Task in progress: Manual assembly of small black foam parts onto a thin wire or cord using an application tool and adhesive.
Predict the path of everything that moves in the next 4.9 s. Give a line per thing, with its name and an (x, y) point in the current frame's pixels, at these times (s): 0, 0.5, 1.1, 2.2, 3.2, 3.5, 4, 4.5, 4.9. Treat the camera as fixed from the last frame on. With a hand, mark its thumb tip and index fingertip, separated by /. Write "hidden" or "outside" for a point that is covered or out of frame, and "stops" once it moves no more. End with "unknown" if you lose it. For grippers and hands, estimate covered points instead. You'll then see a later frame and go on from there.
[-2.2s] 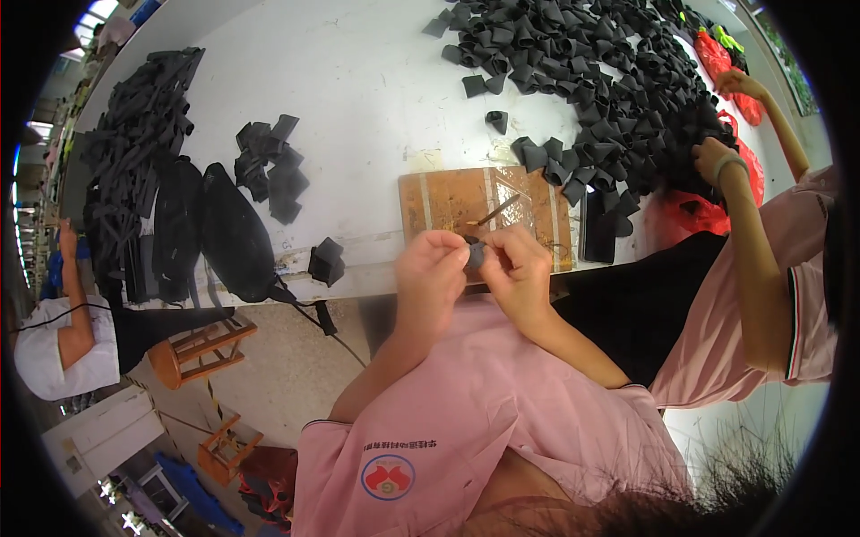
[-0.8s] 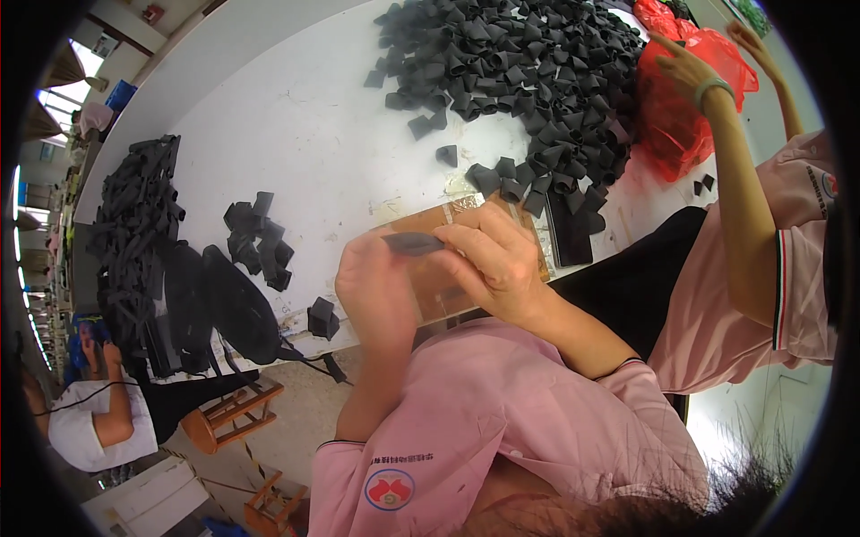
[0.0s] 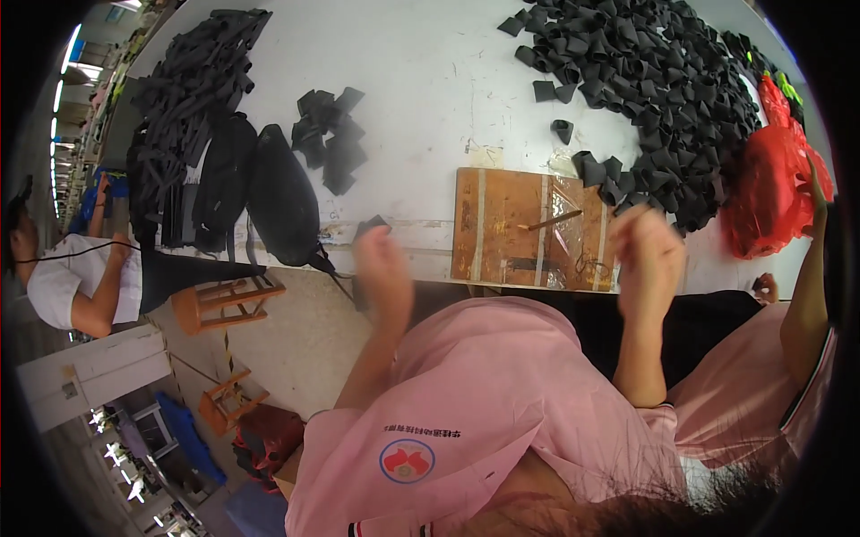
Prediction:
flat black fabric square: (372, 228) (378, 238) (409, 204) (369, 241) stops
flat black fabric square: hidden hidden hidden (421, 234) (424, 252) (435, 245) (440, 247) (373, 238) (375, 238)
left hand: (391, 238)/(381, 231) (366, 226)/(359, 227) (396, 196)/(392, 196) (368, 233)/(367, 233) (420, 257)/(421, 251) (406, 251)/(411, 248) (410, 241)/(432, 244) (376, 245)/(372, 246) (356, 134)/(309, 121)
right hand: (637, 218)/(611, 233) (332, 461)/(333, 466) (459, 244)/(466, 243) (437, 227)/(433, 232) (428, 265)/(430, 264) (447, 248)/(450, 256) (455, 248)/(450, 253) (456, 258)/(456, 263) (480, 271)/(481, 273)

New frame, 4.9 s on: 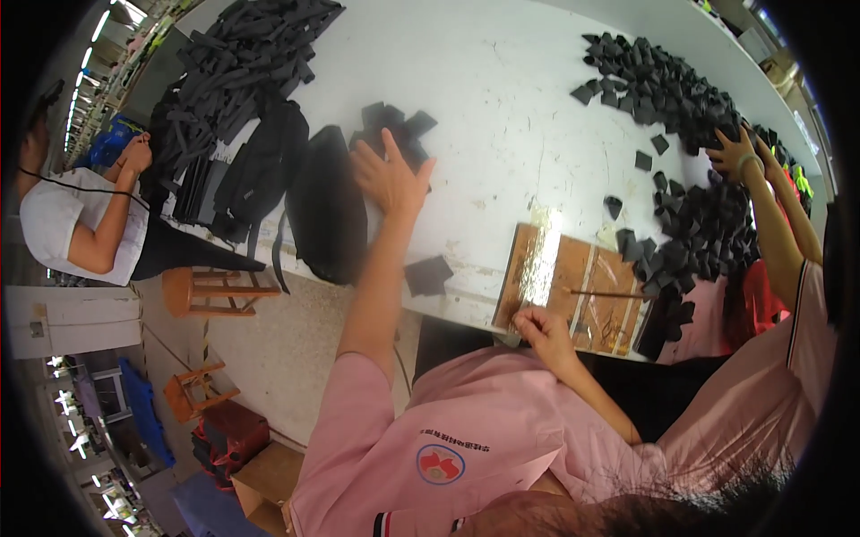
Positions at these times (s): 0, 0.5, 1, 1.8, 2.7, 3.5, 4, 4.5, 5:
small pile of black fabric squares: (392, 141) (463, 161) (483, 172) stops
small black fabric piece: hidden (376, 106) (378, 108) (548, 306) (557, 311) (603, 327) (621, 294) (626, 298) (619, 280)
left hand: (427, 159)/(384, 132) (490, 160)/(465, 130) (369, 107)/(354, 111) (524, 293)/(536, 272) (548, 314)/(544, 314) (581, 314)/(590, 295) (590, 266)/(607, 263) (613, 289)/(618, 254) (587, 263)/(586, 255)
right hand: (520, 322)/(519, 324) (531, 325)/(530, 326) (532, 326)/(530, 328) (559, 281)/(551, 281) (554, 326)/(560, 315) (616, 316)/(604, 332) (638, 274)/(623, 298) (637, 281)/(626, 282) (623, 303)/(640, 292)

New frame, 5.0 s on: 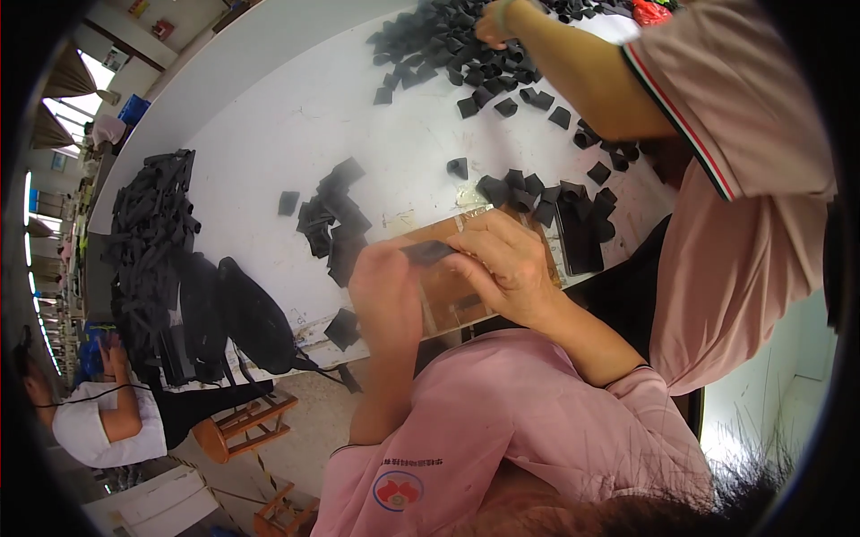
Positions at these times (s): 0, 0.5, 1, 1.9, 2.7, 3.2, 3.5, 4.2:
small black fabric piece: (288, 203) (288, 203) (293, 203) (429, 304) (433, 295) (451, 303) (456, 273) (457, 261)
left hand: (396, 256)/(396, 249) (434, 262)/(427, 239) (289, 211)/(279, 212) (389, 307)/(405, 288) (427, 314)/(424, 311) (434, 304)/(428, 288) (419, 267)/(430, 248) (447, 260)/(451, 245)
right hand: (450, 265)/(459, 244) (460, 258)/(466, 255) (546, 136)/(529, 141) (436, 294)/(435, 304) (435, 318)/(439, 307) (457, 288)/(456, 298) (458, 242)/(463, 263) (461, 276)/(473, 238)

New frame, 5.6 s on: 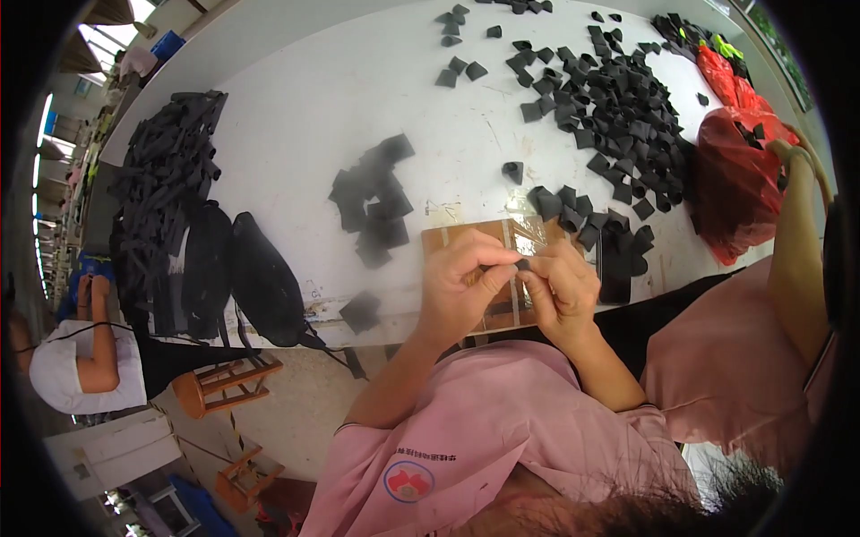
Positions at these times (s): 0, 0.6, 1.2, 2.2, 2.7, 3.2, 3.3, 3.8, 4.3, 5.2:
small black fabric piece: (395, 149) (400, 164) (473, 296) (492, 307) (519, 292) (509, 265) (511, 277) (517, 274) (503, 268) (510, 268)
left hand: (505, 268)/(507, 257) (390, 150)/(384, 152) (448, 291)/(446, 286) (477, 309)/(472, 291) (491, 278)/(497, 256) (480, 255)/(487, 238) (484, 262)/(491, 244) (492, 262)/(477, 228) (461, 256)/(471, 248) (487, 262)/(490, 258)
right hand: (524, 271)/(526, 265) (549, 260)/(540, 270) (472, 305)/(485, 305) (499, 301)/(503, 296) (534, 253)/(528, 279) (516, 238)/(517, 267) (517, 245)/(517, 272) (516, 251)/(520, 272) (512, 286)/(527, 259) (529, 269)/(534, 268)

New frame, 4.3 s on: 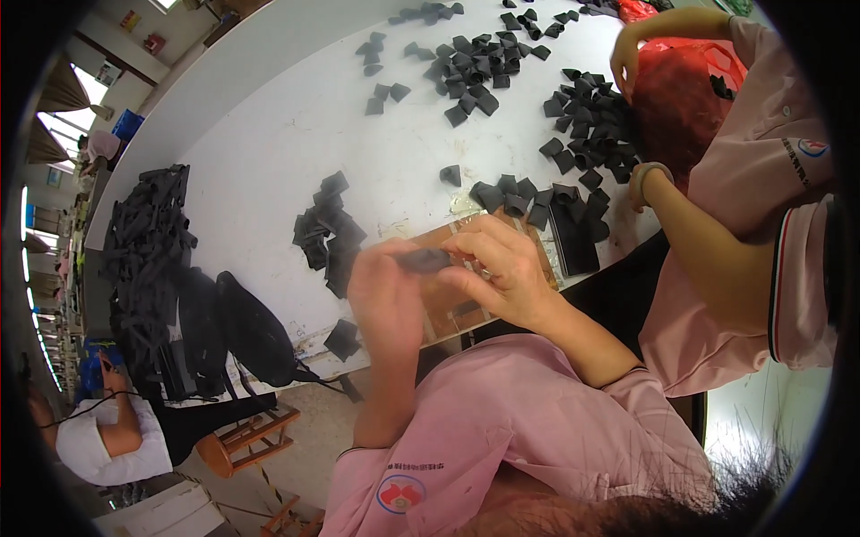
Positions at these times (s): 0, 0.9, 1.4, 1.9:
small black fabric piece: (425, 260) (446, 258) (461, 226) (475, 267)
left hand: (391, 260)/(398, 251) (425, 261)/(428, 257) (355, 331)/(352, 327) outside
right hand: (446, 276)/(453, 248) (466, 258)/(469, 255) (479, 221)/(490, 225) (483, 269)/(491, 252)

